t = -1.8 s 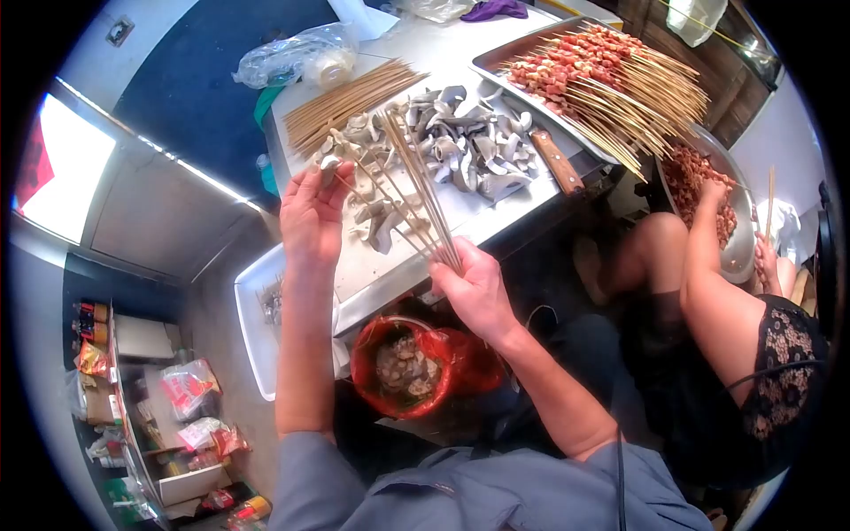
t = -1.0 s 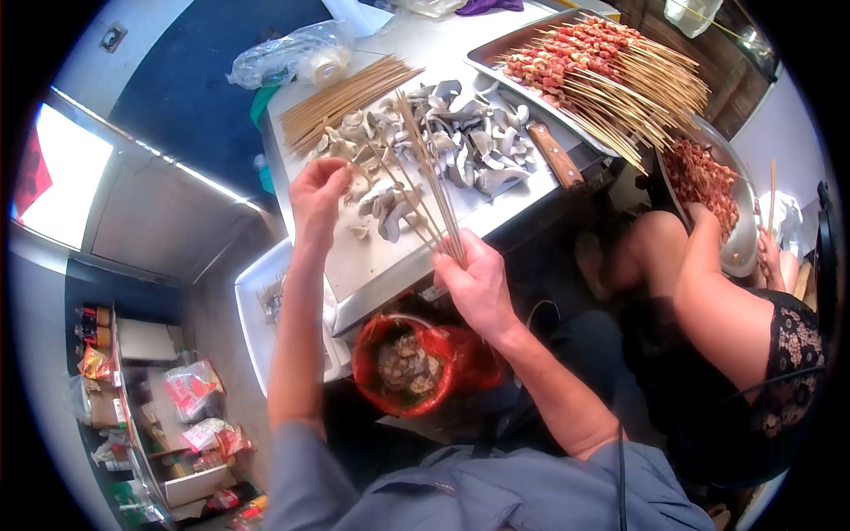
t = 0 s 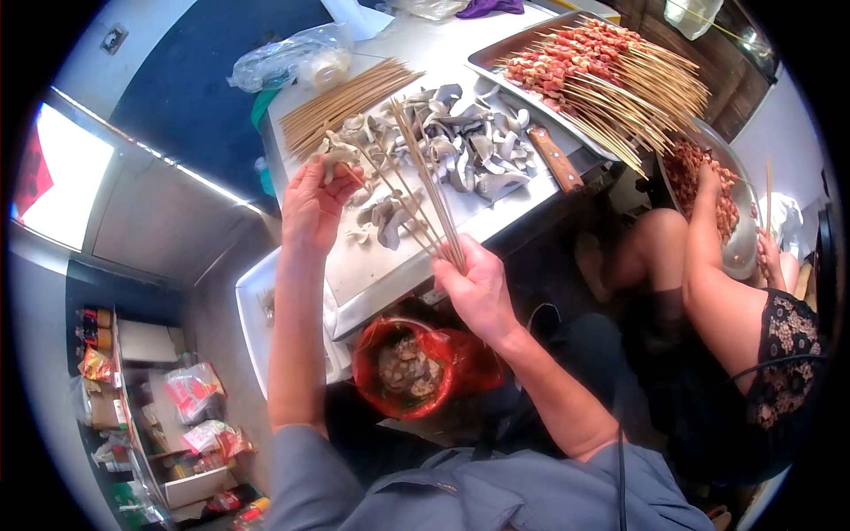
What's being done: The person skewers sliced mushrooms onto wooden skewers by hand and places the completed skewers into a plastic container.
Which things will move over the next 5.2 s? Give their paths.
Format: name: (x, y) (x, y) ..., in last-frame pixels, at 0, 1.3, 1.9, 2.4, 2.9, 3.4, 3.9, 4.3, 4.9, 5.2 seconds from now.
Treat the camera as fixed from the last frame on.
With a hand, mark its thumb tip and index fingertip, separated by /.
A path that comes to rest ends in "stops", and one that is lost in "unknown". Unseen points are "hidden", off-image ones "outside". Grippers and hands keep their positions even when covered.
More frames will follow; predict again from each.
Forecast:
bundle of wooden skewers: (429, 185) (433, 182) (433, 183) (433, 182) (427, 188) (430, 187) (426, 186) (431, 188) (445, 178) (446, 178)
bunch of mushroom skewers: (396, 216) (402, 214) (402, 216) (403, 215) (398, 221) (400, 221) (396, 221) (398, 220) (411, 210) (413, 208)
mushroom slice: hidden hidden (327, 147) (330, 151) (348, 162) (340, 168) (335, 182) (369, 196) hidden hidden
left hand: (315, 158)/(332, 159) (335, 135)/(327, 149) (324, 149)/(321, 145) (330, 158)/(330, 152) (337, 167)/(335, 154) (326, 166)/(326, 165) (322, 165)/(323, 174) (354, 189)/(348, 193) (348, 142)/(351, 128) (345, 137)/(346, 131)

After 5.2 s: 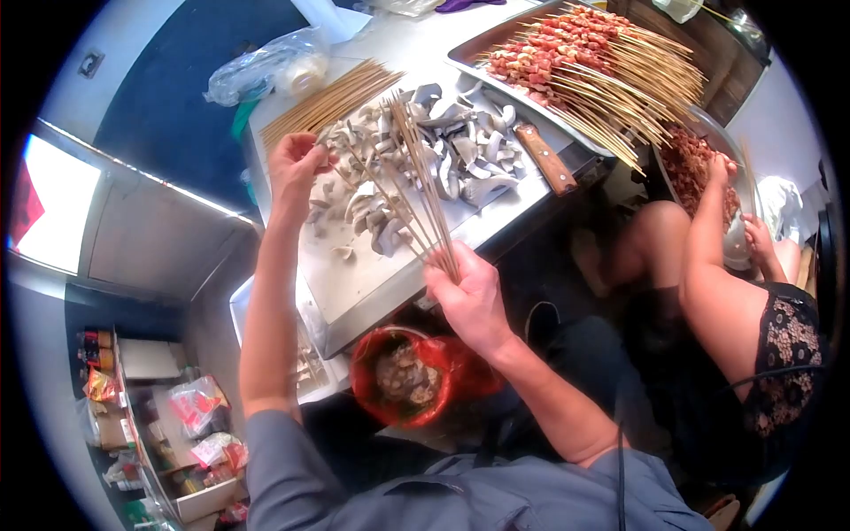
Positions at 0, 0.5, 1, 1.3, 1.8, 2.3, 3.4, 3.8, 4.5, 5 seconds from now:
bundle of wooden skewers: (426, 189) (418, 196) (419, 195) (417, 199) (414, 196) (333, 244) (315, 313) (309, 327) (314, 333) (314, 333)
bunch of mushroom skewers: (393, 223) (383, 232) (384, 232) (383, 236) (386, 228) (320, 259) (236, 339) (232, 343) (235, 342) (240, 338)
mushroom slice: (323, 155) (319, 170) (332, 172) (335, 188) (357, 196) hidden hidden hidden hidden hidden
left hand: (320, 148)/(322, 142) (312, 182)/(309, 169) (315, 186)/(316, 174) (316, 203)/(323, 192) (329, 214)/(329, 204) (320, 260)/(333, 246) (222, 331)/(220, 315) (218, 340)/(218, 322) (221, 342)/(221, 326) (231, 341)/(232, 324)
right hand: (431, 267)/(434, 272) (426, 274)/(428, 278) (426, 276)/(428, 277) (425, 275)/(426, 278) (425, 270)/(428, 277) (386, 298)/(394, 292) (349, 360)/(351, 359) (337, 383)/(340, 373) (338, 391)/(347, 382) (334, 386)/(341, 382)

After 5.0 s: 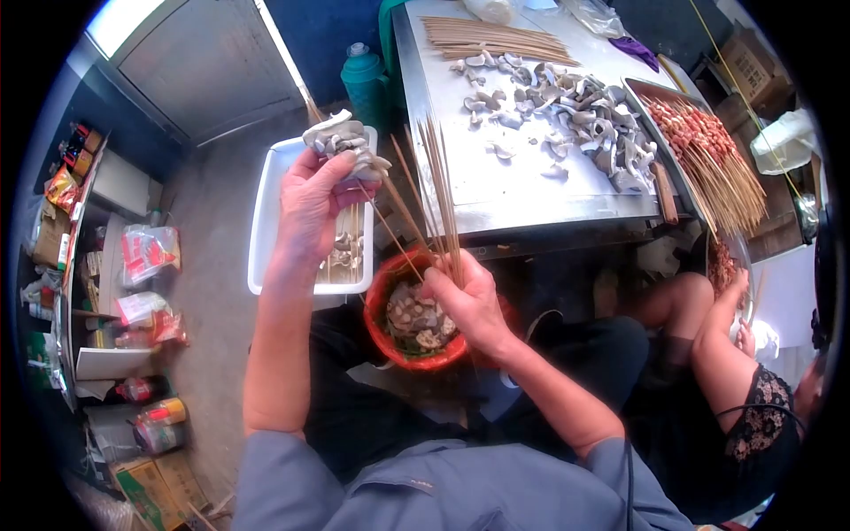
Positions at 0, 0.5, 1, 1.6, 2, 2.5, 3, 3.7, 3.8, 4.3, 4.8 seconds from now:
bundle of wooden skewers: (442, 204) (420, 209) (443, 201) (449, 201) (454, 198) (457, 209) (461, 198) (457, 212) (460, 212) (474, 212) (474, 199)
bunch of mushroom skewers: (352, 158) (353, 158) (341, 162) (334, 157) (340, 153) (384, 167) (384, 168) (398, 193) (402, 194) (427, 213) (421, 202)
left hand: (345, 152)/(350, 137) (342, 150)/(350, 137) (326, 147)/(332, 135) (321, 145)/(325, 130) (326, 147)/(330, 125) (379, 171)/(388, 149) (332, 146)/(342, 133) (366, 163)/(371, 157) (372, 166)/(376, 160) (406, 184)/(408, 178) (397, 172)/(404, 162)
right hand: (430, 274)/(435, 274) (428, 277)/(423, 279) (439, 268)/(436, 267) (442, 266)/(439, 266) (443, 265)/(441, 266) (449, 272)/(447, 272) (456, 262)/(455, 263) (454, 274)/(454, 273) (456, 274)/(456, 273) (454, 275)/(452, 275) (459, 259)/(458, 257)

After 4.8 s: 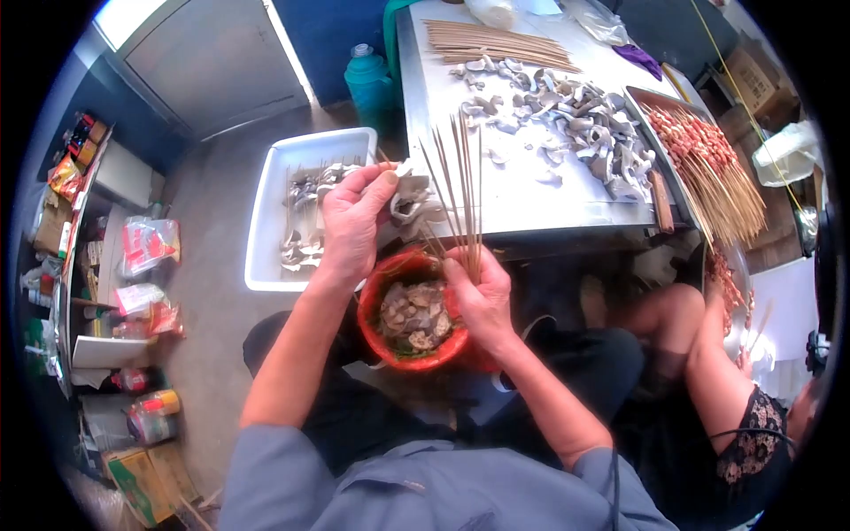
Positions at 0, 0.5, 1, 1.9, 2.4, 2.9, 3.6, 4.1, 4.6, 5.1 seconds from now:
bundle of wooden skewers: (466, 203) (473, 206) (417, 202) (389, 226) (408, 207) (489, 211) (383, 351) (357, 332) (508, 184) (585, 141)
bunch of mushroom skewers: (412, 204) (439, 248) (271, 149) (317, 185) (318, 190) (318, 190) (318, 190) (318, 190) (318, 190) hidden
left hand: (389, 174)/(397, 165) (432, 226)/(438, 212) (250, 140)/(252, 125) (320, 180)/(313, 179) (328, 160)/(331, 162) (460, 412)/(468, 394) (418, 395)/(418, 363) (393, 335)/(415, 328) (407, 196)/(415, 190) (493, 55)/(501, 55)
right hand: (449, 262)/(448, 260) (446, 264)/(437, 254) (428, 265)/(423, 277) (409, 273)/(407, 276) (417, 262)/(401, 282) (483, 239)/(446, 266) (393, 400)/(388, 420) (395, 384)/(390, 393) (490, 263)/(487, 262) (579, 212)/(573, 213)

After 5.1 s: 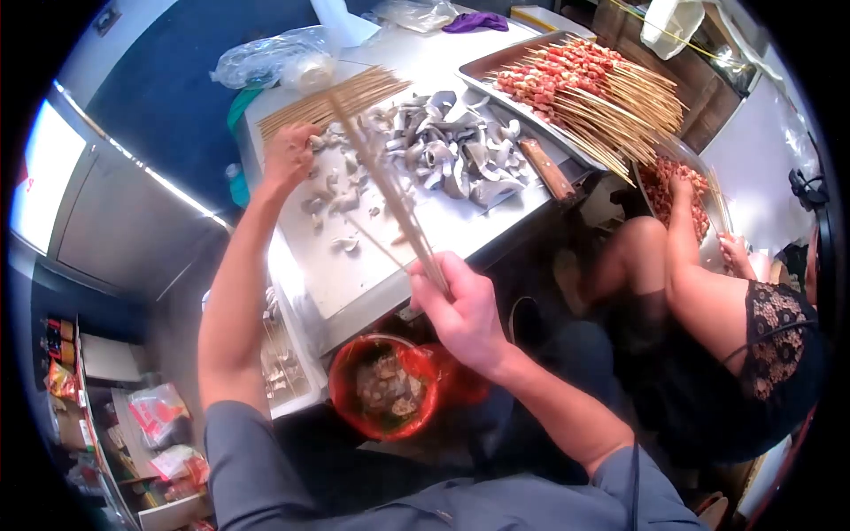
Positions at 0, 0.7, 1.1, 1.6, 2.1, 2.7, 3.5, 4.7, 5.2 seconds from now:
bundle of wooden skewers: (390, 195) (436, 175) (397, 211) (371, 231) (378, 233) (409, 202) (388, 234) (391, 237) (403, 230)
single wooden skewer: (379, 244) (391, 201) (369, 243) (339, 259) (345, 260) (373, 229) (364, 260) (363, 261) (380, 261)
mushroom slice: (315, 142) (313, 139) (310, 193) (269, 202) (282, 210) (371, 226) (363, 258) (365, 259) (381, 262)
mushroom slice: hidden hidden hidden hidden hidden (314, 187) (299, 203) (303, 209) (357, 246)
left hand: (306, 138)/(316, 131) (301, 161)/(308, 157) (309, 203)/(308, 194) (268, 211)/(268, 199) (281, 215)/(278, 205) (313, 185)/(304, 195) (299, 206)/(292, 198) (297, 212)/(297, 201) (339, 243)/(361, 239)
right hand: (418, 274)/(417, 275) (444, 266)/(441, 272) (427, 291)/(426, 296) (412, 310)/(411, 312) (416, 308)/(416, 311) (433, 290)/(432, 290) (429, 309)/(428, 312) stops

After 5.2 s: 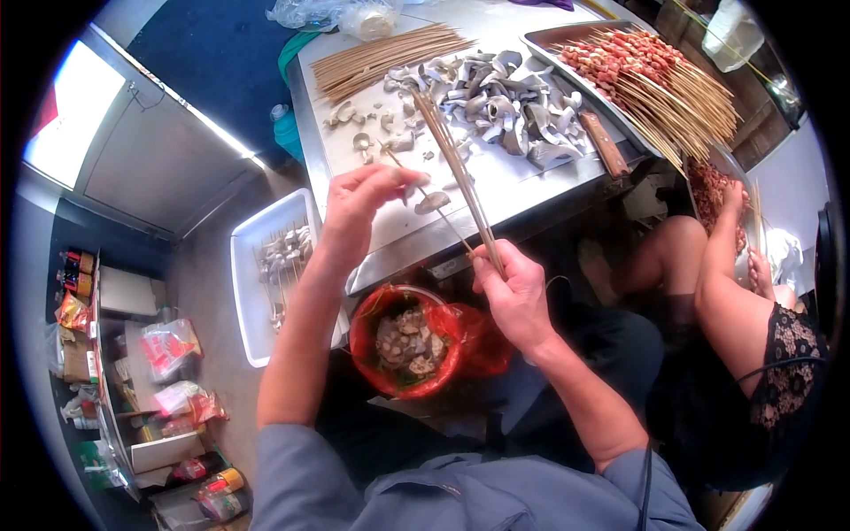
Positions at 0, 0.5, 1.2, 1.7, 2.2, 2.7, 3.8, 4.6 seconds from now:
bundle of wooden skewers: (460, 174) (502, 146) (460, 166) (454, 173) (483, 161) (506, 146) (496, 154) (464, 173)
single wooden skewer: (432, 202) (459, 166) (428, 193) (426, 203) (450, 186) (470, 170) (465, 180) (433, 199)
mushroom slice: (432, 203) (460, 170) (431, 199) (427, 205) (450, 187) (471, 173) (466, 182) (437, 202)
mushroom slice: (410, 182) (456, 161) (427, 192) (423, 199) (447, 180) (468, 165) (463, 174) (432, 195)
mushroom slice: (400, 142) (399, 140) (376, 130) (376, 130) (439, 170) (465, 152) (459, 162) (424, 188)
mushroom slice: hidden hidden hidden hidden hidden hidden (420, 121) (387, 134)
left hand: (392, 175)/(415, 176) (391, 144)/(401, 130) (360, 135)/(370, 123) (356, 136)/(360, 130) (417, 170)/(431, 162) (425, 108)/(426, 107) (414, 136)/(421, 115) (361, 132)/(360, 128)
right hand: (478, 259)/(476, 261) (502, 236)/(498, 237) (484, 256)/(482, 262) (479, 258)/(477, 265) (499, 248)/(494, 249) (516, 237)/(511, 240) (511, 244)/(508, 250) (488, 258)/(484, 263)

